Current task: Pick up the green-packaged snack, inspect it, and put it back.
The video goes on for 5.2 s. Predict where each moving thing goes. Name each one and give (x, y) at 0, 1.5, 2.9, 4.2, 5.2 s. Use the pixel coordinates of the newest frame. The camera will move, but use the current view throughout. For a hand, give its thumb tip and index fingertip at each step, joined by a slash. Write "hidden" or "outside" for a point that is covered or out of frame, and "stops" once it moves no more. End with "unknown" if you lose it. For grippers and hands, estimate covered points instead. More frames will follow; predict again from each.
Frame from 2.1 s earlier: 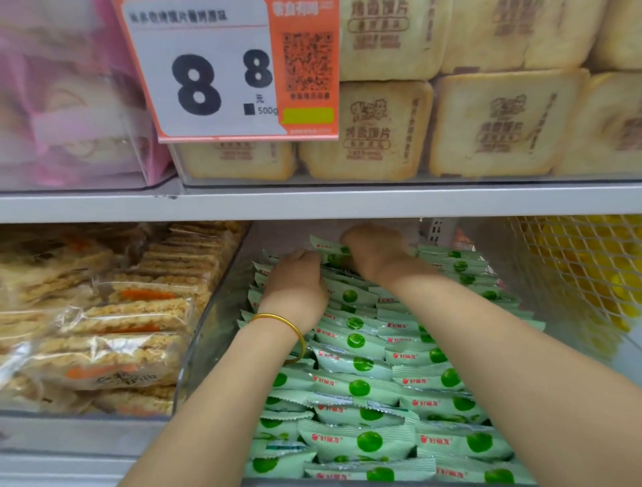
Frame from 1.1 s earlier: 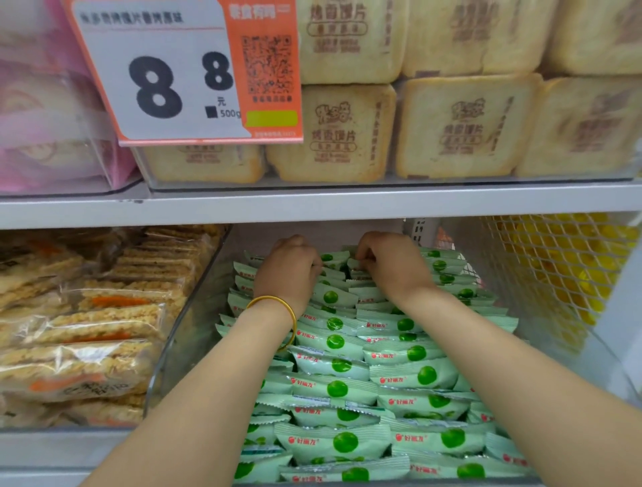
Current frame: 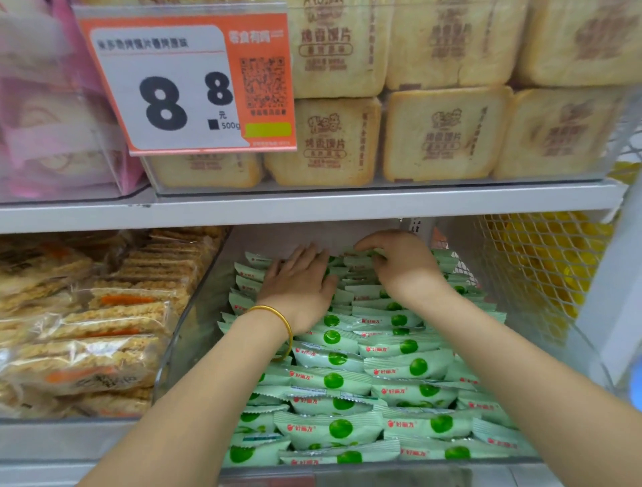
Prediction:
green candy packet: (446, 451) (446, 451) (448, 448) (423, 312) (415, 307)
left hand: (331, 268)/(326, 240) (390, 340)/(377, 288) (378, 372)/(403, 318) (404, 380)/(428, 270) (465, 395)/(411, 265)
right hand: (379, 252)/(352, 242) (454, 371)/(438, 362) (449, 394)/(449, 403) (456, 273)/(428, 295) (465, 290)/(427, 279)

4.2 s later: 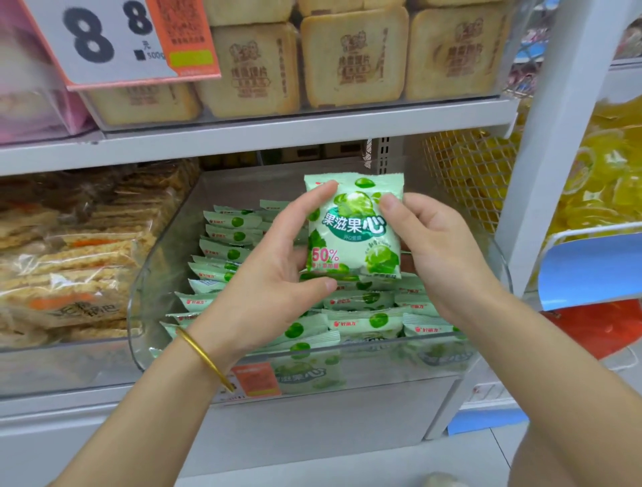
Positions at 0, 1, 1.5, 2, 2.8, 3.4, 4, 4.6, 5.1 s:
green candy packet: (354, 226) (339, 215) (340, 228) (344, 227) (375, 232) (397, 296) (378, 339) (377, 352) (379, 357)
left hand: (341, 283)/(348, 183) (378, 279)/(339, 183) (347, 274)/(320, 160) (347, 280)/(318, 163) (286, 230)/(307, 235) (297, 253)/(312, 245) (320, 251)/(336, 252) (345, 281)/(349, 282) (349, 319)/(357, 283)
right hand: (381, 191)/(365, 217) (377, 196)/(352, 194) (358, 219)/(351, 185) (361, 220)/(356, 184) (388, 233)/(402, 217) (392, 280)/(394, 266) (369, 319)/(369, 290) (374, 334)/(381, 333) (351, 316)/(355, 308)

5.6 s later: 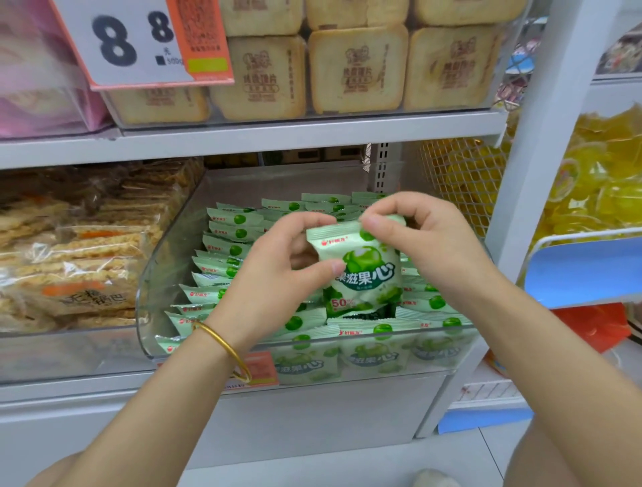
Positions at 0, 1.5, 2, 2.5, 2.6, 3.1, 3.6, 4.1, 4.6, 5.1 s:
green candy packet: (359, 267) (349, 224) (341, 220) (366, 237) (374, 244) (376, 283) (360, 299) (355, 307) (365, 309) (365, 309)
left hand: (343, 265)/(340, 222) (345, 272)/(341, 185) (327, 241)/(314, 172) (292, 231)/(308, 230) (297, 242)/(312, 237) (310, 256)/(327, 248) (310, 256)/(325, 251) (325, 257)/(336, 256) (332, 274)/(338, 264) (341, 287)/(342, 257)
right hand: (360, 218)/(359, 221) (372, 210)/(364, 180) (376, 206)/(364, 185) (373, 226)/(382, 205) (383, 230)/(389, 215) (360, 273)/(358, 249) (339, 308)/(337, 275) (346, 309)/(352, 295) (361, 271)/(364, 270) (339, 283)/(344, 283)

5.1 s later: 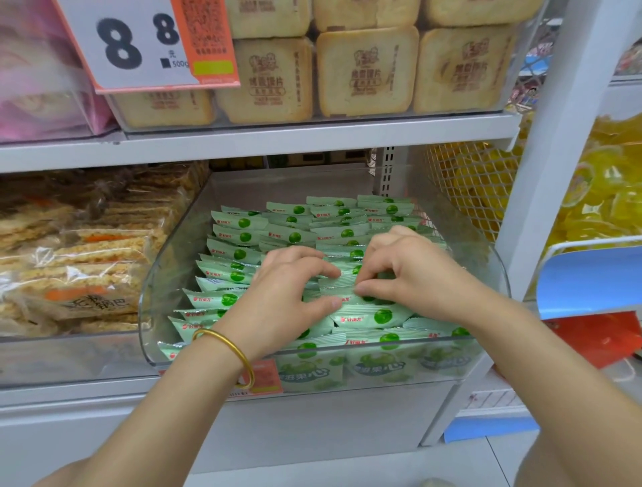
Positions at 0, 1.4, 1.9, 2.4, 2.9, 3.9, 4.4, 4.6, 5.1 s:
green candy packet: (353, 298) (332, 235) (350, 236) (349, 235) (333, 215) (329, 228) (334, 228) (344, 234) (376, 259)
left hand: (346, 294)/(348, 263) (318, 284)/(301, 203) (332, 280)/(329, 198) (333, 277)/(336, 197) (353, 285)/(327, 210) (329, 265)/(325, 180) (290, 226)/(289, 214) (303, 232)/(317, 232) (303, 245)/(320, 231)
right hand: (344, 289)/(349, 289) (364, 208)/(363, 233) (379, 211)/(369, 223) (379, 209)/(368, 222) (359, 216)/(347, 208) (360, 226)/(359, 194) (395, 222)/(376, 177) (363, 240)/(363, 203) (377, 239)/(377, 231)

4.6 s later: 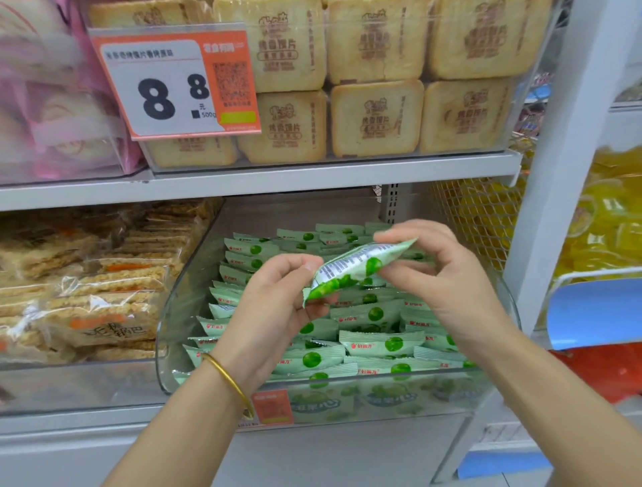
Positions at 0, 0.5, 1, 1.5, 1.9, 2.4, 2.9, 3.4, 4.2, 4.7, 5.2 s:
green candy packet: (356, 268) (387, 291) (364, 319) (370, 325) stops
green candy packet: (367, 315) (367, 315) (367, 315) (367, 315) (367, 315) (354, 312) (344, 270) (356, 261) (330, 251) (357, 260) (358, 260)
left hand: (315, 262)/(328, 263) (315, 274)/(331, 261) (322, 275)/(337, 267) (355, 303)/(349, 316) (352, 295)/(351, 295) (355, 316)/(351, 284) (322, 258)/(330, 256) (335, 290)/(328, 242) (332, 283)/(337, 242) (339, 303)/(324, 213) (342, 301)/(324, 212)
right hand: (373, 271)/(373, 236) (387, 270)/(387, 262) (346, 325)/(342, 307) (360, 321)/(368, 314) (366, 287)/(366, 287) (349, 303)/(360, 302) (368, 251)/(363, 231) (380, 237)/(367, 241) (371, 244)/(354, 228) (375, 253)/(367, 219) (376, 252)/(369, 219)

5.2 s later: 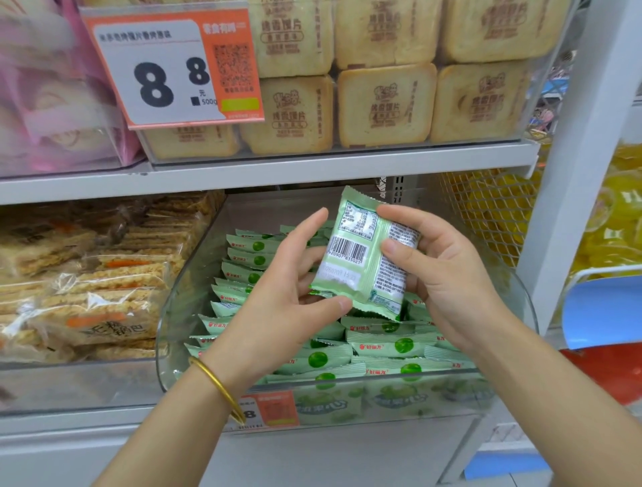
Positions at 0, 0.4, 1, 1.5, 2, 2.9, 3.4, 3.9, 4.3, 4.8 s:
green candy packet: (367, 255) (351, 245) (391, 259) (392, 279) (383, 296) (369, 303) (369, 308) (376, 310) stops
green candy packet: (368, 293) (368, 293) (368, 293) (368, 293) (368, 293) (368, 293) (368, 293) (368, 293) (359, 294) (361, 252)
left hand: (349, 298)/(331, 205) (308, 254)/(295, 232) (304, 252)/(324, 249) (316, 255)/(331, 244) (328, 254)/(343, 250) (338, 269)/(344, 267) (329, 267)/(336, 266) (344, 275)/(346, 271) (348, 287)/(342, 268) (332, 254)/(329, 247)
right hand: (385, 247)/(377, 213) (402, 251)/(373, 214) (397, 245)/(401, 240) (387, 264)/(383, 257) (369, 287)/(363, 260) (353, 307)/(354, 279) (358, 311)/(368, 298) (368, 274)/(363, 272) (353, 283)/(353, 278) (380, 237)/(377, 193)

